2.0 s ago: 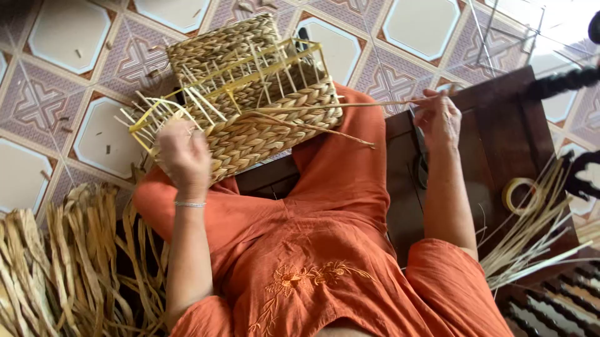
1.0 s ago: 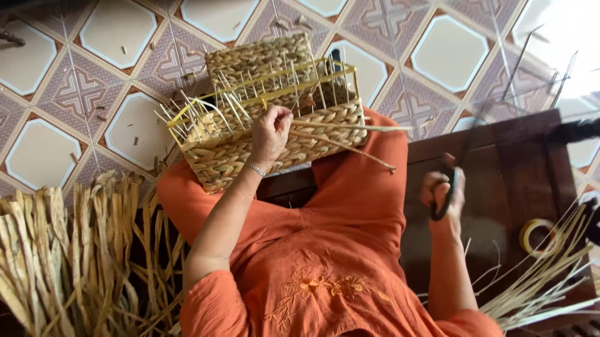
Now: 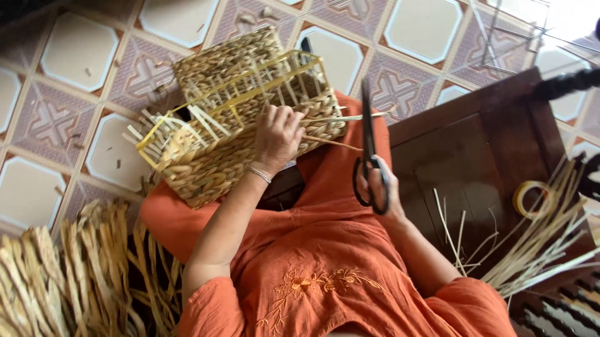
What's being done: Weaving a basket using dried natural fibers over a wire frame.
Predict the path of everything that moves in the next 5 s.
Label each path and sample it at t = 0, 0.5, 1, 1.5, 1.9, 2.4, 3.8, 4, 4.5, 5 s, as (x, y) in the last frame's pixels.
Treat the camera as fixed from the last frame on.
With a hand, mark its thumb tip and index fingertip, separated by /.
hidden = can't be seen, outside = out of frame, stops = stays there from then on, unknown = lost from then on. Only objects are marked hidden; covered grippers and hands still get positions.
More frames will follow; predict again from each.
large black scissors: (369, 159) (387, 178) (389, 164) (387, 160) (390, 147) (372, 153) (433, 152) (416, 156) (393, 161) (393, 161)
greenish dried fiber strand: (342, 118) (354, 115) (347, 115) (349, 110) (353, 114) (321, 79) (314, 110) (316, 111) (303, 111) (323, 121)
short tan dried fiber strand: (330, 142) (340, 153) (345, 152) (350, 129) (355, 128) (336, 91) (300, 121) (306, 123) (316, 127) (330, 131)
left hand: (303, 127)/(300, 116) (317, 125)/(320, 120) (324, 146)/(324, 124) (324, 135)/(321, 133) (327, 133)/(330, 125) (311, 111)/(312, 113) (221, 126)/(220, 120) (239, 116)/(242, 112) (255, 113)/(252, 118) (245, 121)/(250, 120)
right hand: (373, 167)/(360, 160) (409, 183)/(370, 178) (401, 167)/(373, 163) (400, 166)/(371, 157) (401, 157)/(373, 149) (378, 164)/(362, 148) (421, 164)/(446, 152) (411, 144)/(424, 140) (262, 132)/(253, 123) (262, 122)/(259, 121)

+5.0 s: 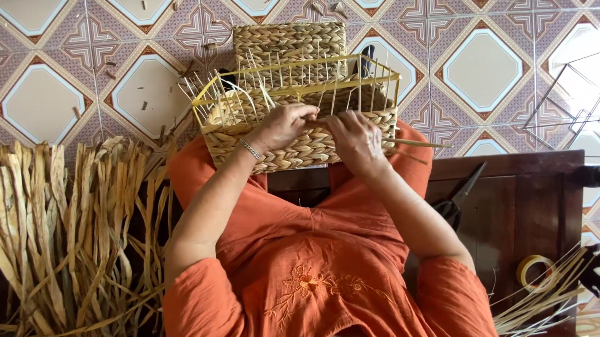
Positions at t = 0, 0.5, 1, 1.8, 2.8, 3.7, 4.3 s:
partly woven basket on yellow wire frame: (298, 116) (298, 112) (298, 111) (286, 118) stops
greenish dried fiber strand: (389, 139) (340, 108) (361, 119) (335, 115) hidden hidden hidden
short tan dried fiber strand: (394, 151) (356, 143) (380, 156) (364, 148) stops
long kinked dried fiber strand: hidden hidden hidden (153, 175) (263, 191) (257, 202) (250, 172)
left hand: (310, 115)/(314, 116) (315, 112)/(317, 106) (316, 106)/(316, 107) (148, 196)/(161, 197) (272, 158)/(275, 157) (252, 243)/(252, 249) (222, 133)/(238, 121)
right hand: (331, 122)/(330, 120) (339, 107)/(342, 109) (330, 115)/(345, 118) (356, 109)/(362, 109) (290, 179)/(286, 164) (243, 174)/(244, 182) (257, 193)/(254, 190)

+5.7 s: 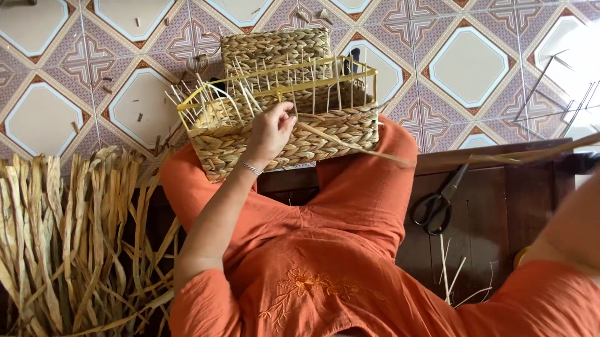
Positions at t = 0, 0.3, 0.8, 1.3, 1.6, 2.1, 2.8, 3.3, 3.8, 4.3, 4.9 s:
short tan dried fiber strand: (352, 146) (352, 146) (352, 146) (352, 146) (385, 137) (375, 89) (340, 112) hidden hidden hidden hidden
long kinked dried fiber strand: (506, 157) (413, 117) (387, 121) (383, 111) (384, 108) (401, 124) (399, 124) (398, 118) (405, 115) (402, 104) (403, 118)
left hand: (296, 117)/(294, 108) (295, 113)/(290, 114) (296, 123)/(293, 120) (297, 103)/(292, 92) (299, 95)/(305, 88) (317, 128)/(313, 119) (307, 110)/(303, 114) (313, 97)/(303, 64) (317, 107)/(327, 104) (326, 108)/(325, 97) (322, 95)/(317, 92)
right hand: (560, 33)/(557, 25) (358, 84)/(347, 83) (298, 118)/(310, 111) (316, 126)/(317, 113) (331, 121)/(332, 116) (327, 88)/(335, 93) (325, 110)/(342, 110) (338, 124)/(347, 112) (350, 109)/(348, 108) (340, 96)/(345, 95) (342, 111)/(359, 113)

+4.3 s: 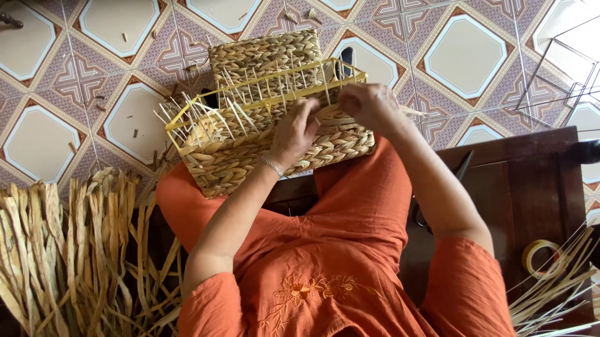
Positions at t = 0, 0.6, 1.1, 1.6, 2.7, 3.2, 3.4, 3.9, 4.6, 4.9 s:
long kinked dried fiber strand: (398, 110) (401, 124) (404, 128) (408, 119) (410, 117) (404, 119) (416, 125) (411, 124) (357, 131) (357, 131)
left hand: (321, 118)/(320, 106) (317, 104)/(312, 101) (316, 99)/(318, 83) (321, 126)/(335, 108) (321, 95)/(321, 96) (283, 120)/(286, 123) (308, 127)/(309, 127) (309, 118)/(309, 118) (229, 127)/(227, 123) (181, 152)/(161, 148)
right hand: (335, 105)/(340, 104) (337, 119)/(355, 120) (339, 131)/(344, 124) (337, 108)/(340, 108) (348, 112)/(362, 111) (354, 109)/(370, 111) (357, 109)/(368, 103) (352, 114)/(354, 113) (364, 103)/(380, 90) (359, 110)/(365, 101)

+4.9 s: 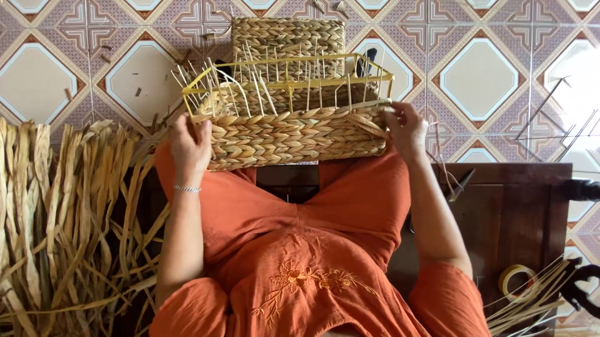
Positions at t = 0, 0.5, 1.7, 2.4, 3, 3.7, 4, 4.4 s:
long kinked dried fiber strand: (375, 129) (375, 129) (375, 129) (375, 129) (430, 149) (422, 155) (422, 147) (408, 141)
long golden dried fiber strand: hidden hidden (299, 142) (536, 185) (432, 163) (417, 151) (408, 140) (385, 128)
left hand: (206, 122)/(187, 114) (201, 99)/(200, 102) (272, 166)/(270, 164) (329, 132)/(329, 123) (347, 128)/(347, 126) (348, 109)/(347, 104) (344, 106)/(352, 102) (351, 128)/(362, 115)
right hand: (385, 115)/(392, 107) (390, 123)/(386, 126) (344, 149)/(340, 136) (499, 117)/(508, 103) (360, 121)/(366, 120) (374, 128)/(379, 125) (377, 143)/(385, 136) (391, 123)/(390, 126)

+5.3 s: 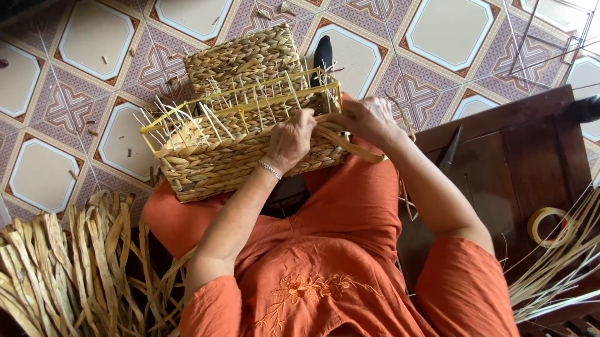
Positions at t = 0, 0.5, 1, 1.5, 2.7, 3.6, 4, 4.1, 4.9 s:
long kinked dried fiber strand: (366, 153) (376, 149) (382, 117) (366, 128) (363, 129) (343, 92) (314, 79) (323, 71) (321, 88)
long golden dried fiber strand: (347, 122) (367, 118) (350, 119) (346, 107) (352, 113) (327, 93) (317, 72) (324, 66) (317, 84)
left hand: (312, 118)/(309, 119) (315, 108)/(312, 91) (314, 117)/(322, 113) (330, 120)/(329, 113) (323, 126)/(332, 117) (329, 108)/(320, 99) (324, 109)/(321, 111) (325, 110)/(323, 105) (321, 113)/(324, 100)
right hand: (330, 119)/(353, 120) (398, 106)/(412, 104) (354, 122)/(363, 117) (351, 98)/(359, 97) (351, 130)/(355, 121) (408, 113)/(408, 103) (340, 82)/(338, 76) (342, 83)/(339, 81) (344, 96)/(342, 87)

